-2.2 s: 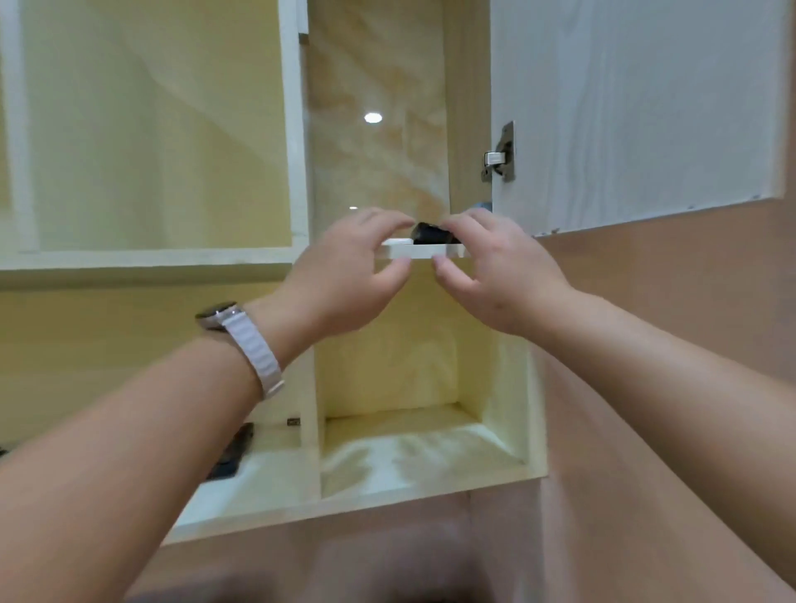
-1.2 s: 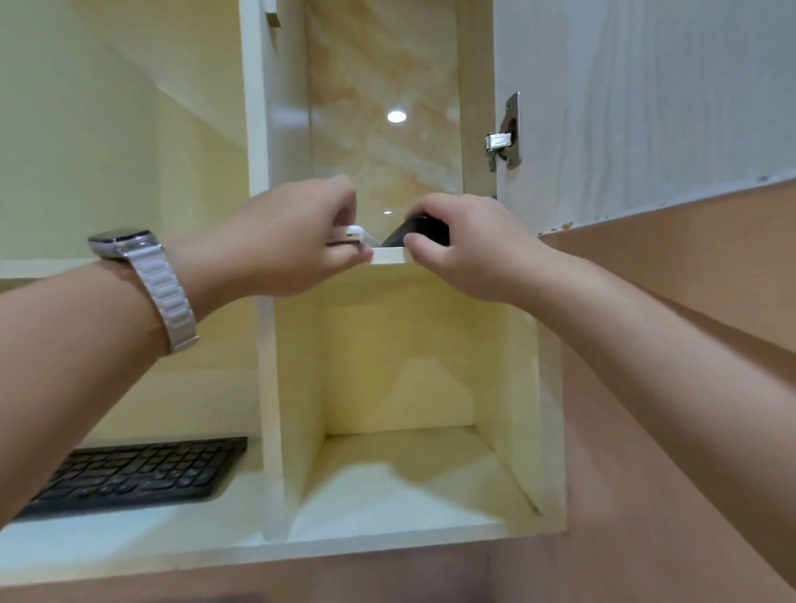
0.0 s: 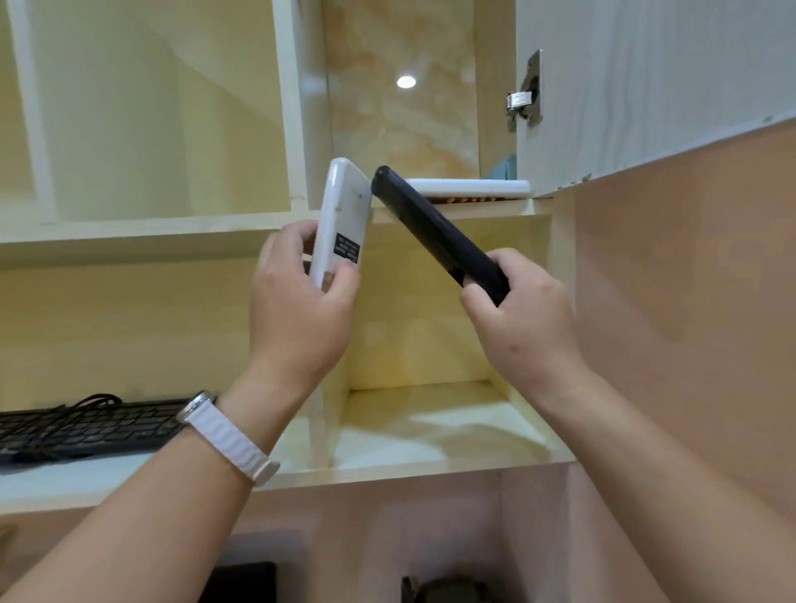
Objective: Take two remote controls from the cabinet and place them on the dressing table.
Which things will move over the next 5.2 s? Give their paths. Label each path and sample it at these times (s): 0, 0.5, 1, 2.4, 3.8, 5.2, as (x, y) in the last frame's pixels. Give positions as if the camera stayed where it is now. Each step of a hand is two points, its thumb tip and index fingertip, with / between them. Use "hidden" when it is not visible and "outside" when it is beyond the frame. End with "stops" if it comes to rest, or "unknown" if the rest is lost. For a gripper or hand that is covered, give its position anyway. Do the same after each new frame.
white remote control with black label: (341, 228) (282, 254) (264, 289) hidden hidden hidden
glossy black remote control: (440, 235) (394, 220) (410, 245) hidden hidden hidden
left hand: (343, 258)/(334, 228) (287, 289)/(275, 255) (270, 326)/(257, 291) unknown
right hand: (473, 282)/(470, 282) (436, 243)/(431, 247) (449, 287)/(445, 281) unknown

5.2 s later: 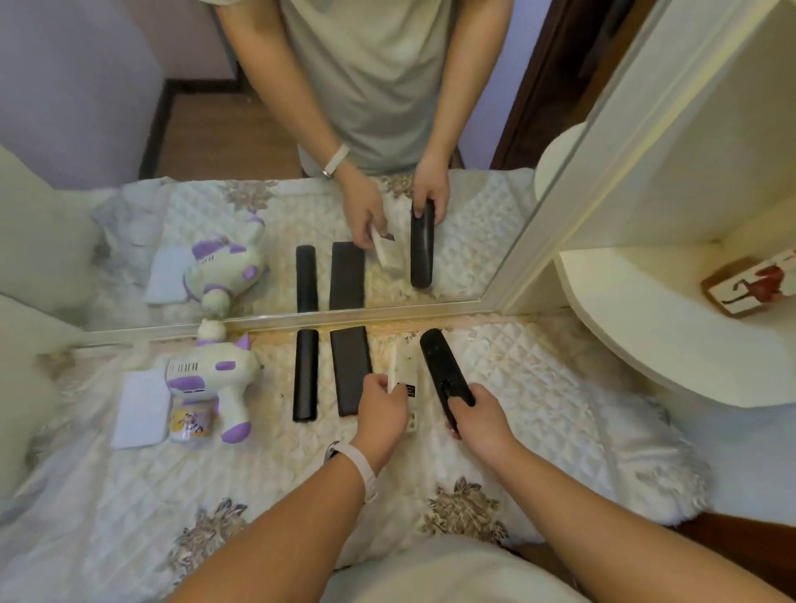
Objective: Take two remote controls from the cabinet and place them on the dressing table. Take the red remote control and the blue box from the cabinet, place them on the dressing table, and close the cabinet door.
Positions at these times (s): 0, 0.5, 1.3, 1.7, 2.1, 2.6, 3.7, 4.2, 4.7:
glossy black remote control: (446, 377) (437, 375) (415, 337) (415, 337) hidden hidden hidden hidden hidden
left hand: (398, 382)/(392, 382) (403, 381)/(403, 364) (378, 452)/(349, 427) outside outside unknown
right hand: (455, 403)/(450, 402) (436, 384)/(436, 384) (419, 409)/(407, 380) outside/(317, 557) outside unknown

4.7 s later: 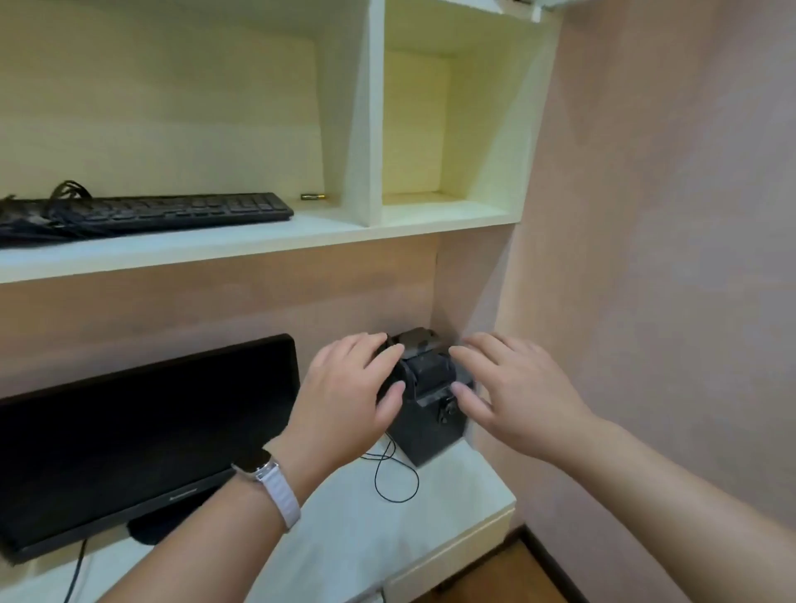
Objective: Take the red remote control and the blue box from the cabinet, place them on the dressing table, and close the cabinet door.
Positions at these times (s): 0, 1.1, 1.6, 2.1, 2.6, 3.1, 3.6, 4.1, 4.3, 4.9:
red and white remote control: hidden outside outside outside outside outside (472, 196) (586, 456) outside hidden
light blue box: hidden hidden outside outside outside outside (591, 192) outside outside hidden
left hand: (393, 385)/(390, 352) outside outside outside (376, 19)/(373, 2) (412, 37)/(400, 31) (475, 225)/(470, 222) (601, 500)/(591, 469) outside unknown
right hand: (459, 384)/(462, 358) outside outside outside outside (565, 15)/outside (596, 246)/(615, 215) outside unknown

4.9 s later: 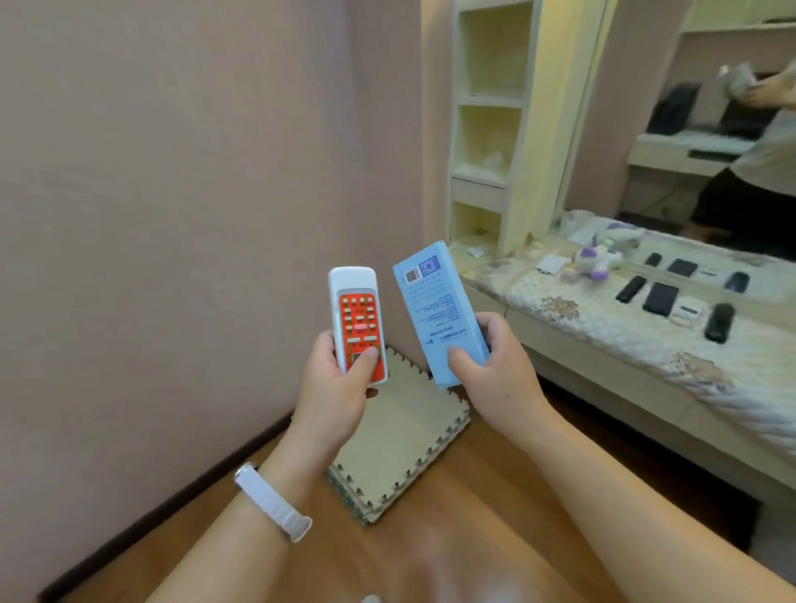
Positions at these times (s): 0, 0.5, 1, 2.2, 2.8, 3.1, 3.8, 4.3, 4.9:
red and white remote control: (358, 327) (462, 294) (557, 304) (703, 324) (733, 361) (734, 373) (718, 374) (718, 374) hidden
light blue box: (440, 313) (510, 278) (610, 284) outside outside outside outside outside hidden
left hand: (372, 346)/(365, 334) (461, 282)/(458, 276) (548, 276)/(550, 272) (757, 294)/(762, 294) (769, 318)/(764, 315) (765, 325)/(761, 323) (778, 314)/(771, 307) (715, 285)/(703, 279) (618, 238)/(601, 232)
right hand: (452, 348)/(458, 330) (512, 296)/(520, 282) (603, 298)/(617, 285) outside outside outside outside (770, 280)/(762, 276) (651, 230)/(640, 227)

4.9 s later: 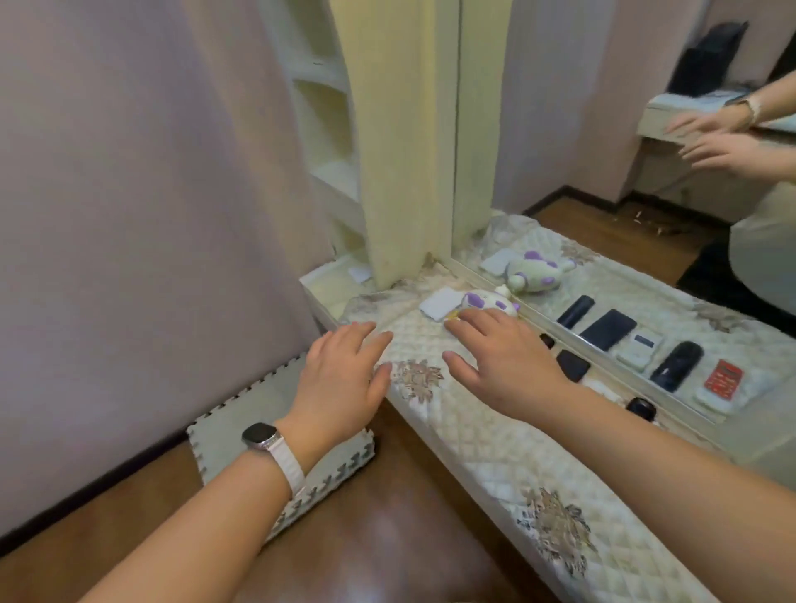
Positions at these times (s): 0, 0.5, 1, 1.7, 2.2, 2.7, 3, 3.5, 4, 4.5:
left hand: (385, 363)/(384, 337) (11, 407)/(18, 378) outside outside outside unknown
right hand: (446, 353)/(452, 332) (85, 364)/(110, 334) outside outside outside unknown

